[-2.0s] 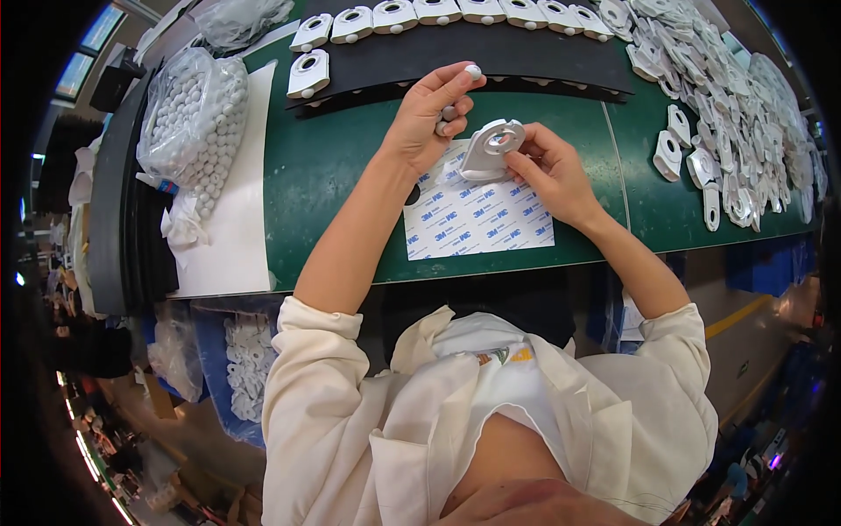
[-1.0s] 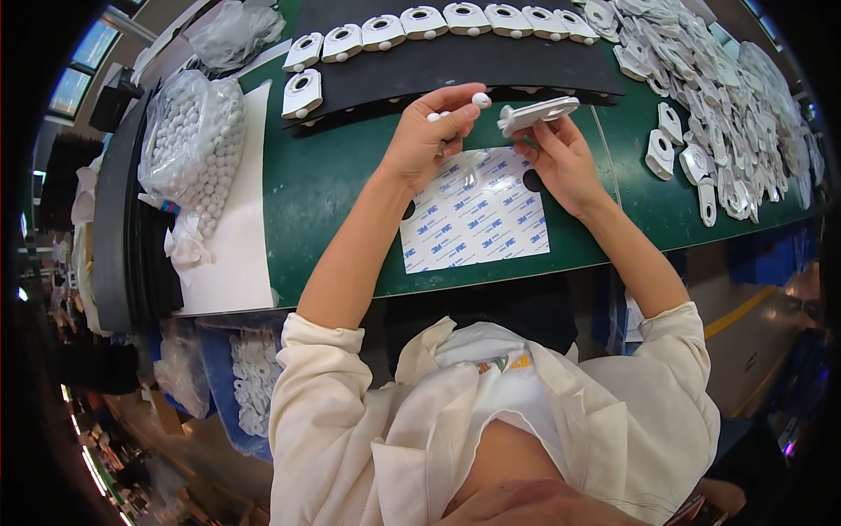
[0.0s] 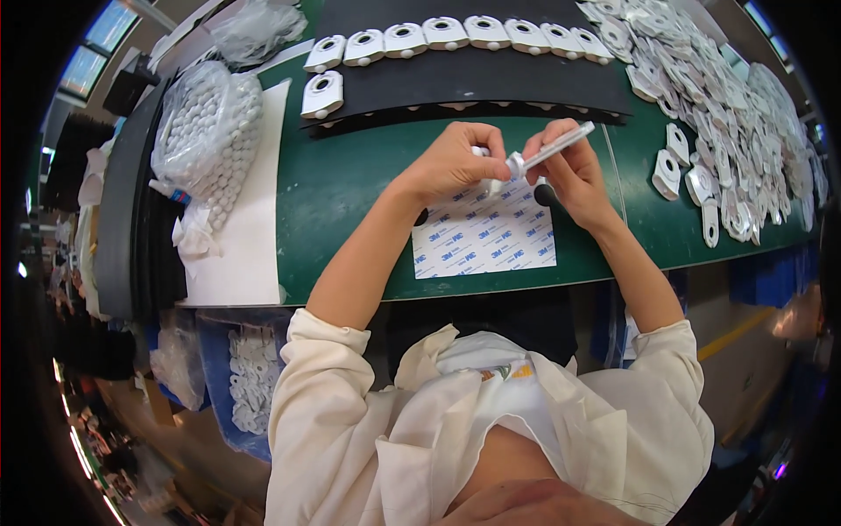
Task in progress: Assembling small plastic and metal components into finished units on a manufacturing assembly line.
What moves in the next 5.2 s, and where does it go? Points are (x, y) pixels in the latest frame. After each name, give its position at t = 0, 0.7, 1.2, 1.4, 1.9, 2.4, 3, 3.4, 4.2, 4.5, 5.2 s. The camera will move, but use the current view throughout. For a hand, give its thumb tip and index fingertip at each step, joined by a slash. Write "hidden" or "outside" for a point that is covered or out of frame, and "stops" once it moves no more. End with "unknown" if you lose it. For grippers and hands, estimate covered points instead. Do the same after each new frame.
white plastic plate with round hole: (549, 149) (364, 92) (363, 82) stops
white plastic plate with round hole: (666, 174) (666, 174) (666, 174) (666, 174) (642, 179) (513, 165) (500, 175) (488, 186) (560, 130) (551, 132) (423, 77)
small white ball: (507, 167) (369, 109) (363, 102) stops
small white ball: hidden hidden hidden hidden (478, 111) (480, 101) (480, 100) (486, 105) (514, 139) (516, 147) (428, 95)
handful of small white balls: (478, 153) (462, 145) (450, 147) (448, 140) (452, 143) (453, 146) (450, 148) (451, 150) (466, 141) (469, 143) (458, 163)
left hand: (511, 171)/(496, 166) (466, 109)/(482, 116) (464, 125)/(474, 104) (460, 99)/(471, 102) (466, 99)/(485, 101) (473, 100)/(481, 101) (471, 102)/(481, 96) (478, 108)/(487, 94) (516, 155)/(511, 132) (523, 166)/(516, 139) (489, 114)/(500, 116)
right hand: (548, 150)/(545, 143) (368, 77)/(375, 71) (434, 72)/(428, 52) (593, 98)/(594, 83) (645, 195)/(658, 192) (538, 173)/(531, 164) (516, 180)/(513, 171) (512, 184)/(508, 170) (560, 141)/(548, 125) (554, 143)/(541, 127) (434, 65)/(435, 57)

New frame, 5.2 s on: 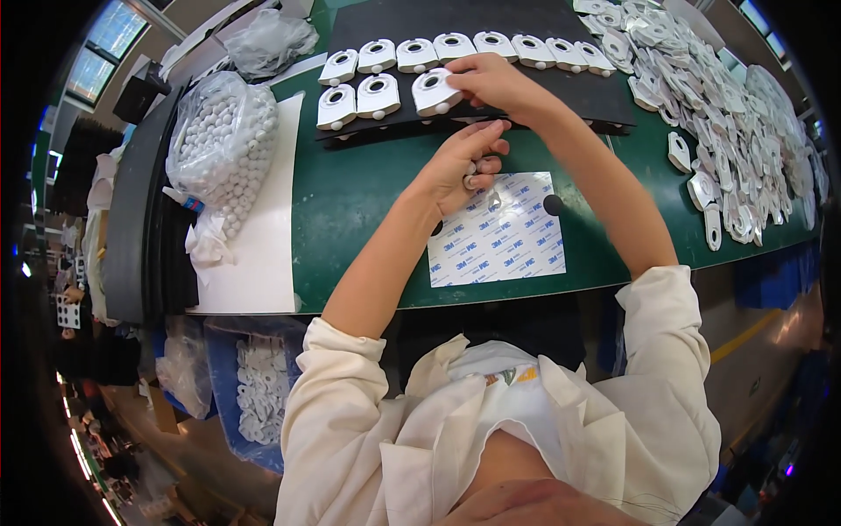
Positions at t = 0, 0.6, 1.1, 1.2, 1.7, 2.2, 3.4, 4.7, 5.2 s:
white plastic plate with round hole: (679, 153) (679, 153) (654, 177) (647, 195) (516, 177) (508, 185) hidden (471, 79) (471, 81)
small white ball: hidden hidden (502, 125) (506, 123) (494, 111) (497, 115) (528, 150) (478, 98) (478, 99)
left hand: (500, 126)/(510, 129) (484, 120)/(494, 125) (493, 120)/(504, 116) (497, 122)/(504, 116) (485, 109)/(496, 117) (489, 116)/(496, 111) (524, 156)/(524, 145) (490, 146)/(497, 124) (485, 114)/(499, 131)
right hand: (446, 78)/(446, 71) (613, 102)/(612, 90) (663, 188)/(671, 177) (656, 200)/(663, 174) (532, 186)/(526, 178) (523, 190)/(519, 182) unknown

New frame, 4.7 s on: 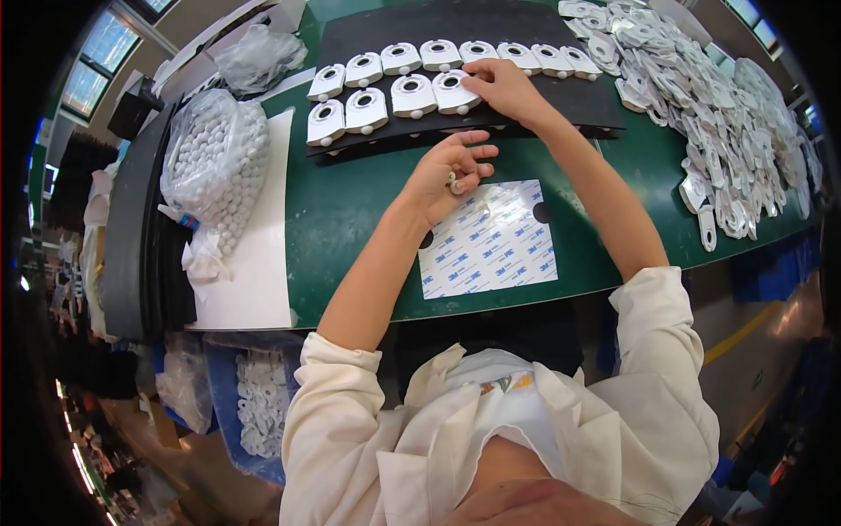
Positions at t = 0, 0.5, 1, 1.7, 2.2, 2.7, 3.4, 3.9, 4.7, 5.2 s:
white plastic plate with round hole: (632, 96) (632, 96) (659, 176) (504, 190) (492, 197) (485, 207) (555, 155) (556, 158) (546, 158) (513, 91)
small white ball: hidden (474, 146) (479, 136) (478, 124) (479, 126) (479, 124) (509, 158) (513, 166) (519, 181) (523, 112)
handful of small white balls: (453, 183) (453, 183) (451, 180) (450, 176) (447, 178) (448, 177) hidden hidden hidden (452, 165)
left hand: (475, 157)/(483, 135) (469, 125)/(484, 141) (474, 125)/(486, 128) (468, 122)/(480, 127) (475, 126)/(478, 124) (474, 126)/(481, 122) (510, 168)/(506, 153) (512, 172)/(506, 167) (524, 196)/(508, 164) (459, 118)/(474, 131)
right hand: (465, 81)/(466, 72) (632, 90)/(631, 81) (661, 174)/(673, 157) (524, 195)/(516, 187) (510, 198)/(505, 191) (510, 203)/(503, 196) (559, 161)/(545, 147) (560, 164)/(544, 149) (552, 169)/(534, 152) (524, 81)/(523, 71)

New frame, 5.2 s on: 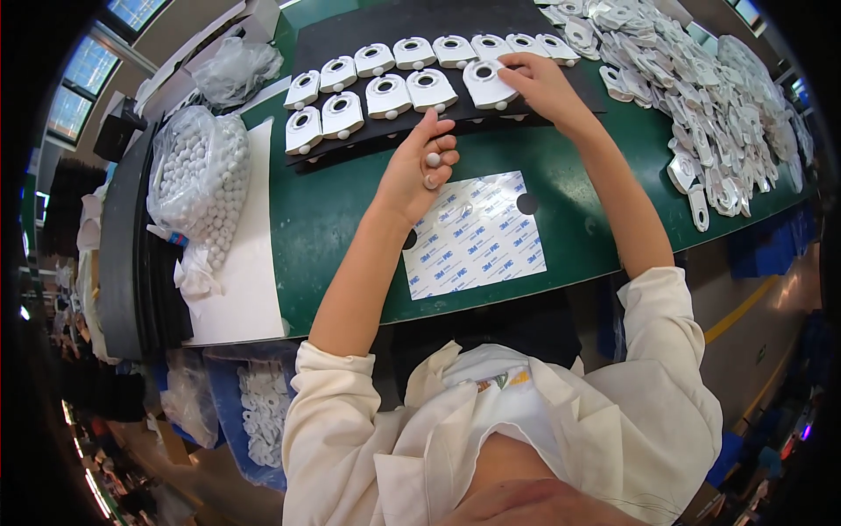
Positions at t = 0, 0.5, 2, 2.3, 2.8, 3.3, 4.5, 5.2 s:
white plastic plate with round hole: (489, 83) (472, 87) stops
white plastic plate with round hole: (616, 84) hidden (472, 195) (474, 197) (531, 145) (534, 142) (512, 83) (513, 83)
white plastic plate with round hole: hidden hidden (634, 93) (634, 93) (634, 93) (634, 93) (634, 93) (648, 153)
small white ball: (501, 104) (482, 105) stops
small white ball: hidden (450, 134) (456, 125) (459, 125) (477, 139) (492, 152) (524, 101) (524, 101)
small white ball: hidden hidden hidden hidden hidden hidden (434, 165) (448, 141)
left hand: (435, 115)/(453, 127) (444, 122)/(456, 127) (452, 124)/(458, 121) (453, 127)/(458, 112) (474, 144)/(474, 128) (490, 168)/(490, 146) (424, 121)/(445, 121) (452, 141)/(460, 123)
right hand: (500, 72)/(500, 62) (580, 58)/(579, 47) (490, 200)/(485, 189) (495, 195)/(489, 185) (532, 153)/(518, 142) (536, 151)/(520, 138) (530, 69)/(531, 61) (644, 154)/(659, 165)

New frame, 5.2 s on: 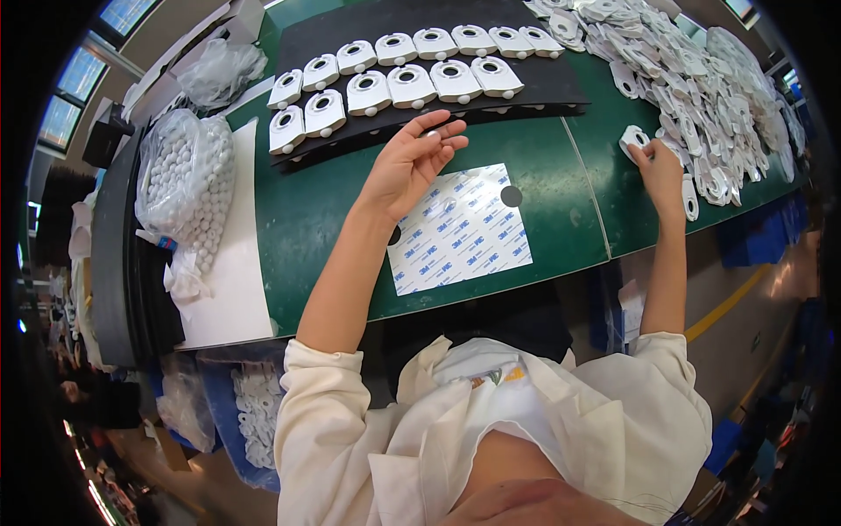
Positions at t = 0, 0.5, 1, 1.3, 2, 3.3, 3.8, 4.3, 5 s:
white plastic plate with round hole: (636, 143) (621, 156) (585, 178) (517, 169) (459, 187) (509, 165) (526, 122) (520, 133) (520, 78)
small white ball: (432, 135) (436, 131) (441, 126) (440, 125) (435, 116) (459, 134) (466, 136) (474, 144) (513, 116)
left hand: (436, 135)/(445, 117) (438, 118)/(449, 124) (432, 112)/(452, 118) (432, 117)/(446, 111) (428, 113)/(433, 115) (458, 144)/(457, 121) (463, 138)/(470, 123) (467, 142)/(475, 139) (463, 137)/(458, 161)
right hand: (632, 145)/(648, 156) (627, 157)/(638, 144) (603, 192)/(600, 152) (540, 171)/(532, 162) (476, 187)/(471, 180) (522, 171)/(533, 165) (526, 133)/(519, 116) (518, 137)/(514, 129) (543, 91)/(538, 69)

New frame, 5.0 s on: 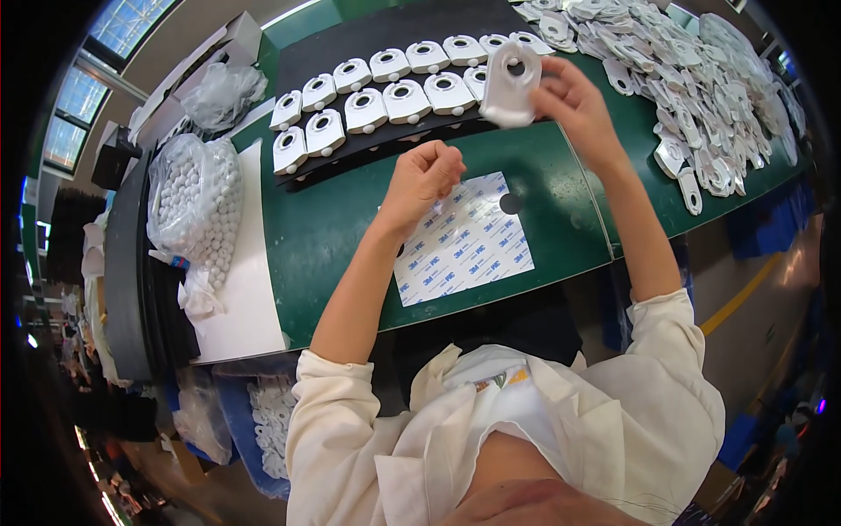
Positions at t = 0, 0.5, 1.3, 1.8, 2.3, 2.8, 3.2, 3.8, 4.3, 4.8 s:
white plastic plate with round hole: (618, 78) (618, 78) (606, 163) (566, 150) (451, 198) (458, 193) (467, 182) (506, 141) (505, 143) (494, 151)
small white ball: (506, 124) (537, 99) stops
small white ball: hidden hidden hidden hidden (422, 120) (423, 126) (425, 128) (462, 156) (465, 158) (477, 173)
left hand: (457, 149)/(454, 172) (393, 121)/(408, 124) (181, 205)/(173, 202) (160, 195)/(151, 197) (415, 123)/(416, 111) (413, 133)/(420, 119) (415, 136)/(422, 123) (463, 167)/(461, 147) (467, 169)/(465, 149) (479, 186)/(472, 170)
right hand: (533, 97)/(526, 75) (546, 67)/(550, 61) (615, 160)/(596, 138) (589, 158)/(583, 143) (472, 196)/(464, 188) (478, 192)/(472, 183) (480, 189)/(471, 180) (513, 147)/(495, 135) (512, 148)/(494, 136) (506, 156)/(489, 148)

